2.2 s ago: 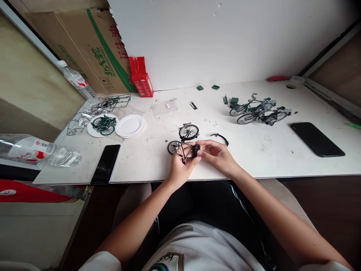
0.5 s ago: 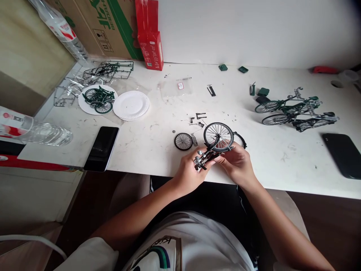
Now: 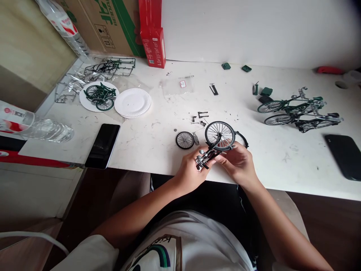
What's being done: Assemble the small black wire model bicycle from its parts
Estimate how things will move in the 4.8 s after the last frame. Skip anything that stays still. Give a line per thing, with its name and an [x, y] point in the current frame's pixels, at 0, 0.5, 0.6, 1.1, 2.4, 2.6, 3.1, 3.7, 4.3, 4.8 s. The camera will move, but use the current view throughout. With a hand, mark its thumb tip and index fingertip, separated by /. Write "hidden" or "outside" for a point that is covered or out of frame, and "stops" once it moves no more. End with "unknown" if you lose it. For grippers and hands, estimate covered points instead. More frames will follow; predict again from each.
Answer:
partly assembled black model bicycle: [213, 148] [207, 147] [205, 146] [204, 146] [191, 145] [190, 144] [190, 143] [188, 143] [190, 145] [191, 145]
small thin screwdriver: hidden hidden hidden [218, 139] [218, 139] [221, 140] [217, 139] [214, 144] [213, 145] [215, 148]
left hand: [217, 163]/[216, 150] [218, 162]/[217, 148] [219, 162]/[216, 148] [222, 164]/[213, 149] [211, 161]/[197, 143] [209, 159]/[195, 143] [211, 157]/[197, 142] [210, 156]/[196, 142] [211, 157]/[198, 143] [213, 158]/[200, 145]
right hand: [216, 160]/[219, 150] [217, 158]/[219, 149] [216, 158]/[218, 149] [217, 159]/[216, 150] [235, 140]/[231, 142] [230, 147]/[228, 146] [234, 148]/[226, 141] [227, 154]/[219, 145] [223, 155]/[216, 146] [221, 160]/[219, 155]

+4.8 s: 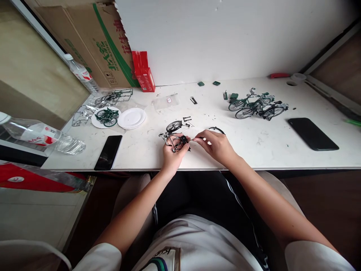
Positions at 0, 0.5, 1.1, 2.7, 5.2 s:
partly assembled black model bicycle: [175, 137] [174, 137] [175, 137] [177, 139] [181, 145]
small thin screwdriver: [196, 139] [194, 140] [195, 141] [195, 142] [348, 121]
left hand: [192, 143]/[183, 137] [189, 143]/[181, 137] [189, 144]/[183, 137] [189, 147]/[185, 137] [197, 154]/[186, 142]
right hand: [195, 141]/[196, 141] [195, 142]/[198, 143] [195, 142]/[197, 142] [195, 144]/[199, 145] [318, 132]/[337, 129]

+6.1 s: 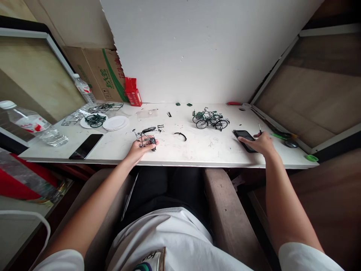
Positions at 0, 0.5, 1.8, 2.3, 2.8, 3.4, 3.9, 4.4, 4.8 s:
small thin screwdriver: [260, 130] [191, 126] hidden [265, 134] [267, 134] [257, 132] [233, 110] [165, 141] [164, 145]
right hand: [242, 137]/[255, 136] [194, 127]/[192, 127] unknown

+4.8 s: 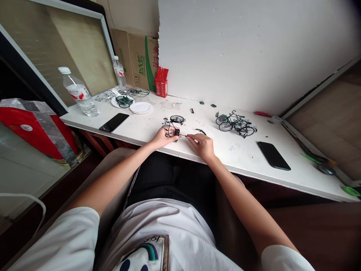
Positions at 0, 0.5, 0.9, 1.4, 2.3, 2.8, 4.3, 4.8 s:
left hand: [181, 138]/[180, 130] [182, 138]/[180, 130] [181, 138]/[181, 130] [179, 138]/[180, 129] [179, 138]/[180, 129] [176, 132]/[178, 125] [173, 127]/[176, 125] [173, 125]/[175, 124]
right hand: [188, 138]/[186, 137] [187, 138]/[186, 137] [187, 140]/[186, 138] [186, 140]/[186, 140] [186, 138]/[185, 141] [191, 132]/[191, 139] stops

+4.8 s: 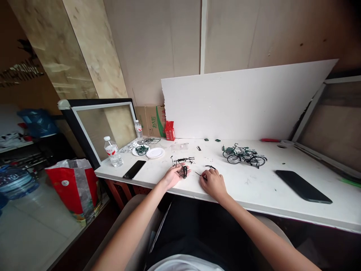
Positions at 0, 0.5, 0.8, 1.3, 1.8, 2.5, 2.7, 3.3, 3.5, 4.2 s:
partly assembled black model bicycle: [182, 166] [182, 158] [181, 147] [181, 138] [180, 140] [182, 149] [183, 151] [179, 156] [175, 157] [182, 160]
left hand: [183, 167]/[184, 165] [185, 158]/[185, 157] [184, 147]/[184, 148] [173, 144]/[179, 140] [171, 140]/[178, 139] [172, 150]/[181, 150] [173, 153]/[182, 151] [174, 166]/[179, 158] [172, 166]/[177, 158] [174, 167]/[180, 161]

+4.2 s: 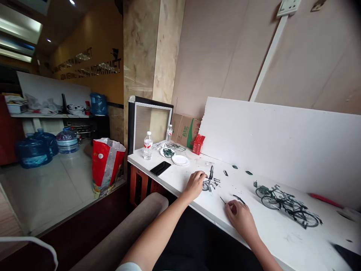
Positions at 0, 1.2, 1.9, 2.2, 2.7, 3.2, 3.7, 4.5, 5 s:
partly assembled black model bicycle: [210, 178] [209, 179] [206, 175] [201, 175] [204, 178] [209, 183] [211, 181] [207, 181] [205, 182]
small thin screwdriver: [225, 202] [226, 203] [224, 204] [226, 201] [217, 185] [218, 188] [221, 186] [221, 187] [218, 188]
left hand: [200, 181]/[208, 178] [200, 182]/[207, 180] [201, 182]/[206, 176] [203, 176]/[205, 177] [206, 179]/[208, 179] [210, 184]/[210, 183] [213, 185]/[212, 184] [211, 185]/[209, 182] [208, 185]/[205, 182]
right hand: [226, 204]/[228, 207] [227, 204]/[228, 208] [226, 203]/[228, 207] [231, 202]/[229, 202] [218, 185]/[215, 188] [213, 188]/[213, 187] [214, 188]/[215, 187] [213, 187]/[211, 186] [210, 189]/[210, 192]

